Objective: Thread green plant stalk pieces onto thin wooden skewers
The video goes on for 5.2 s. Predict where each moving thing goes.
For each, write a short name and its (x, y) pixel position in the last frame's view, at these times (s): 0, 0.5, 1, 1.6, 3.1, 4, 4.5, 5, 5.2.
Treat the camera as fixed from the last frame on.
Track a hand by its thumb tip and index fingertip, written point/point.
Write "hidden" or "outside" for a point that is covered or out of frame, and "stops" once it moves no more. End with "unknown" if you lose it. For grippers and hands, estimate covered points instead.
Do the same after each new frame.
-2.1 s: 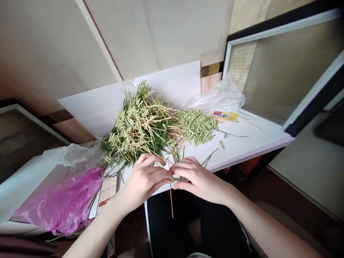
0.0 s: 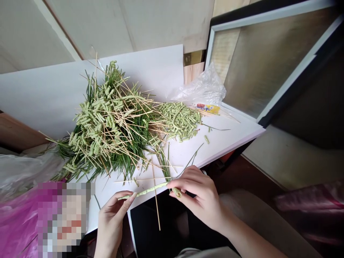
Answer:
long green bean stalk: (156, 187) (153, 188) (152, 195) (155, 188) (163, 175) (149, 179) (173, 149) (150, 171) (149, 169)
left hand: (133, 197)/(129, 193) (118, 202)/(112, 201) (113, 209)/(106, 210) (120, 218)/(113, 220) (141, 187)/(140, 187) (146, 180)/(147, 189) (138, 187)/(138, 191) (150, 179)/(148, 170) (147, 173)/(148, 172)
right hand: (172, 187)/(168, 191) (185, 185)/(177, 184) (189, 186)/(183, 184) (198, 178)/(195, 177) (178, 147)/(182, 148) (147, 177)/(157, 178) (165, 151)/(169, 155) (150, 174)/(140, 165) (145, 169)/(141, 166)

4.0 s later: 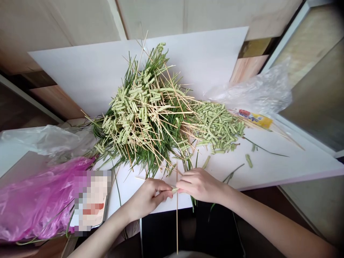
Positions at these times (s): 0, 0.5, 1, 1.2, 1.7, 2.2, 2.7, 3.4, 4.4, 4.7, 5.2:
long green bean stalk: (176, 190) (210, 162) (179, 181) (179, 179) (179, 182) (179, 180) (180, 192) (196, 172) (181, 178) (183, 180) (200, 175)
left hand: (173, 191)/(172, 201) (162, 193)/(161, 196) (178, 192)/(177, 179) (176, 183)/(176, 182) (175, 184)/(173, 182) (178, 182)/(177, 178) (182, 194)/(181, 200) (162, 184)/(165, 176) (177, 181)/(177, 179) (180, 181)/(180, 179) (169, 189)/(164, 197)
right hand: (175, 188)/(184, 190) (200, 162)/(202, 167) (176, 183)/(167, 169) (175, 179)/(170, 172) (182, 183)/(178, 178) (182, 180)/(183, 186) (182, 183)/(185, 190) (194, 173)/(192, 171) (185, 179)/(188, 184) (185, 180)/(189, 188) (198, 174)/(200, 180)

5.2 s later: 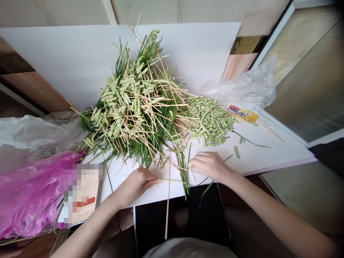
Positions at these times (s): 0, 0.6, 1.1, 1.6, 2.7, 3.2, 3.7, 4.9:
long green bean stalk: (192, 166) (185, 162) (169, 171) (173, 173) (173, 177) (174, 181) (176, 189) hidden
thin wooden skewer: (168, 197) (159, 200) stops
left hand: (162, 180)/(157, 188) (150, 172)/(150, 169) (170, 173)/(167, 173) (172, 174)/(169, 175) (172, 186)/(171, 174) (173, 182)/(172, 178) (177, 191)/(170, 196) (116, 192)/(115, 190)
right hand: (190, 165)/(192, 171) (189, 165)/(180, 161) (172, 170)/(163, 167) (175, 172)/(180, 180) (172, 175)/(166, 174) (172, 179)/(179, 187) (178, 186)/(185, 193) (165, 187)/(167, 189)

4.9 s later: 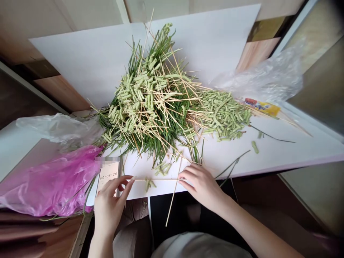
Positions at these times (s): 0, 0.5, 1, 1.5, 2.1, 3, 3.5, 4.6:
thin wooden skewer: (155, 179) (165, 174) (180, 184) (184, 180) (188, 180) (190, 179) (186, 187) (189, 187)
short green stalk piece: (133, 178) (141, 180) (149, 166) (154, 162) (160, 162) (185, 179) (182, 188) (185, 189)
short green stalk piece: hidden hidden hidden hidden hidden (159, 170) (153, 167) (159, 172)
left hand: (134, 181)/(133, 179) (141, 184)/(140, 184) (147, 168)/(148, 168) (153, 167)/(151, 167) (161, 166)/(160, 168) (159, 174)/(159, 174) (156, 165)/(153, 169) (162, 171)/(158, 174)
right hand: (179, 178)/(181, 181) (181, 178)/(180, 181) (212, 201)/(210, 208) (212, 197)/(212, 205) (214, 199)/(214, 208) (213, 199)/(212, 206) (214, 206)/(213, 215) (216, 203)/(215, 211)

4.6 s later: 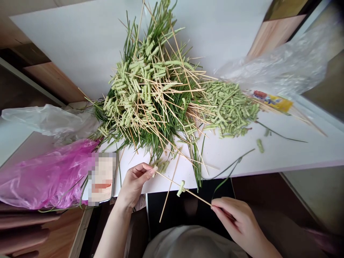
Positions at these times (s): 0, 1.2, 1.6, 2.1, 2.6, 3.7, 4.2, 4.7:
thin wooden skewer: (185, 189) (189, 183) (188, 185) stops
short green stalk piece: (182, 188) (185, 180) (184, 183) stops
short green stalk piece: (154, 171) (180, 176) (179, 179) stops
short green stalk piece: hidden (159, 166) (156, 160) (158, 163) (163, 168) (177, 179) stops
short green stalk piece: hidden hidden hidden hidden hidden (156, 161) (158, 163) (161, 166)
left hand: (157, 170)/(153, 172) (157, 168)/(158, 168) (155, 164)/(156, 161) (159, 166)/(157, 164) (166, 172)/(163, 171) (155, 162)/(156, 162) (159, 165)/(157, 165) (163, 168)/(159, 167)

